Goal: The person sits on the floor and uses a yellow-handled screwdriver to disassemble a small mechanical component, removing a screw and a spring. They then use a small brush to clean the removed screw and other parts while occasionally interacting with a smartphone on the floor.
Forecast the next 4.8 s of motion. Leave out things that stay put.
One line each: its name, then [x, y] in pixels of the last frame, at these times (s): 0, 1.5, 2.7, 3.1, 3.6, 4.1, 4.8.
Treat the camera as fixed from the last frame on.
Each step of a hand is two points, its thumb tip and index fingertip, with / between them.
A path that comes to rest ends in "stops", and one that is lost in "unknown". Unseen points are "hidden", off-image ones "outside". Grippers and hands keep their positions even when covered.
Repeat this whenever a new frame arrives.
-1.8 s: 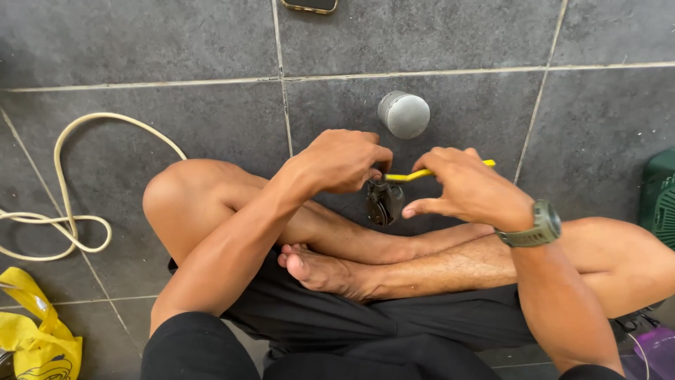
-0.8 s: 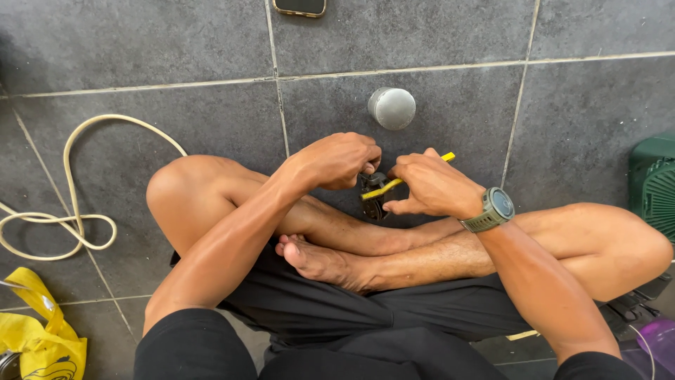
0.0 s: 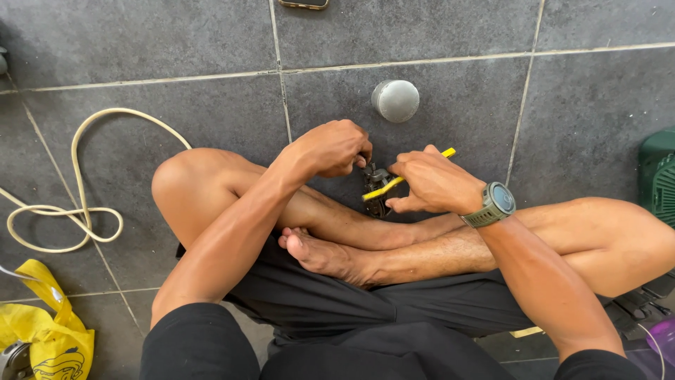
yellow-handled small brush: [401, 179] [484, 133] [499, 102] [425, 109] stops
metal carburetor cap with spring: [378, 189] [389, 143] [384, 146] [380, 150] stops
small metal adjuster screw: hidden [425, 118] [425, 123] [421, 140] [417, 139] [414, 139] [411, 140]
small metal adjuster screw: hidden [427, 138] [427, 143] [419, 158] [416, 160] [414, 160] [409, 160]
left hand: [371, 157]/[359, 164] [392, 170]/[401, 122] [388, 175]/[393, 126] [385, 176]/[389, 135] [382, 177]/[381, 144] [379, 175]/[379, 142] [379, 175]/[374, 143]
right hand: [390, 209]/[401, 183] [443, 129]/[441, 120] [465, 110]/[476, 112] [448, 133]/[460, 111] [418, 139]/[427, 150] [424, 129]/[425, 149] [414, 141]/[412, 137]

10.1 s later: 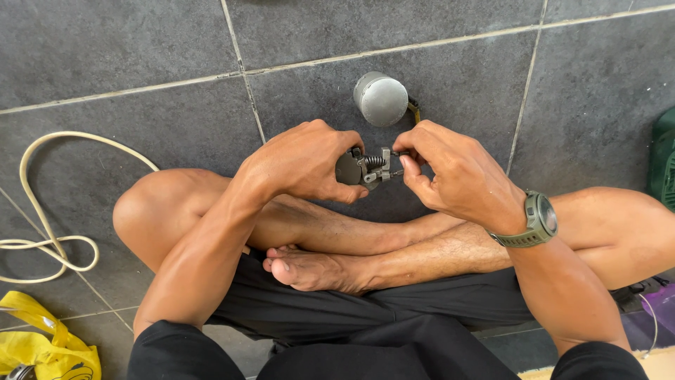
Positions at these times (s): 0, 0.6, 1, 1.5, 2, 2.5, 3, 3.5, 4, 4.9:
right hand: [405, 157]/[394, 149] [400, 154]/[392, 151] [398, 156]/[396, 147] [404, 154]/[402, 155] [409, 160]/[409, 154] [407, 159]/[408, 158] [407, 158]/[403, 151] stops

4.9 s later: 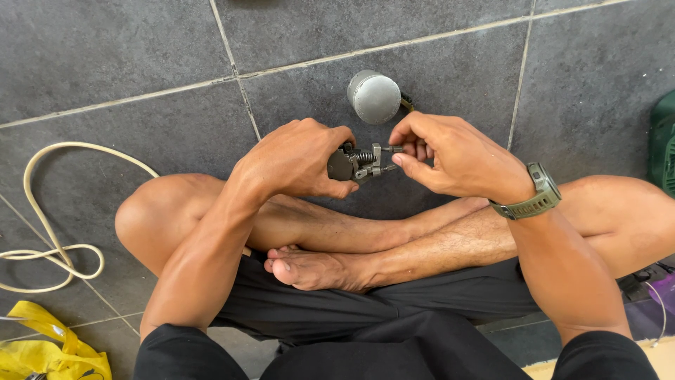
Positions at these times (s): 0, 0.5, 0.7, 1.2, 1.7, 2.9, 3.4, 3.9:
left hand: [351, 188]/[346, 149] [350, 188]/[345, 149] [348, 187]/[344, 149] [348, 188]/[344, 150] [347, 186]/[342, 148] [344, 182]/[338, 148] stops
right hand: [401, 159]/[395, 146] [400, 160]/[390, 145] [398, 150]/[394, 159] [399, 159]/[397, 146] [400, 157]/[399, 151] [397, 153]/[402, 146] [390, 152]/[402, 173] [389, 158]/[390, 163]

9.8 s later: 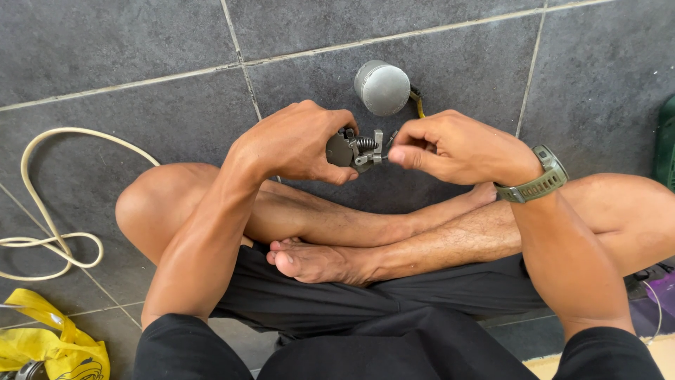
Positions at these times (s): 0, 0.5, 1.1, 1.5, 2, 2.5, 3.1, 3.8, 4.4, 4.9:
metal carburetor cap with spring: [353, 148] [352, 149] [348, 150] [363, 196] [368, 239] [375, 266] outside stops
small metal adjuster screw: [386, 157] [393, 155] [399, 152] [414, 124] [417, 122] [421, 127] [425, 147] [423, 165] [428, 177] [426, 182]
left hand: [349, 178]/[348, 137] [349, 178]/[347, 138] [345, 174]/[341, 135] [344, 156]/[340, 118] [349, 163]/[335, 120] [349, 172]/[339, 122] [376, 173]/[374, 134] [413, 166]/[414, 159] [418, 180]/[422, 167] [419, 185]/[418, 174]
right hand: [395, 156]/[402, 161] [393, 171]/[393, 151] [403, 158]/[404, 151] [418, 132]/[420, 125] [426, 135]/[420, 124] [422, 141]/[415, 127] [431, 153]/[422, 137] [428, 175]/[430, 168] [432, 183]/[435, 177] [431, 185]/[433, 181]

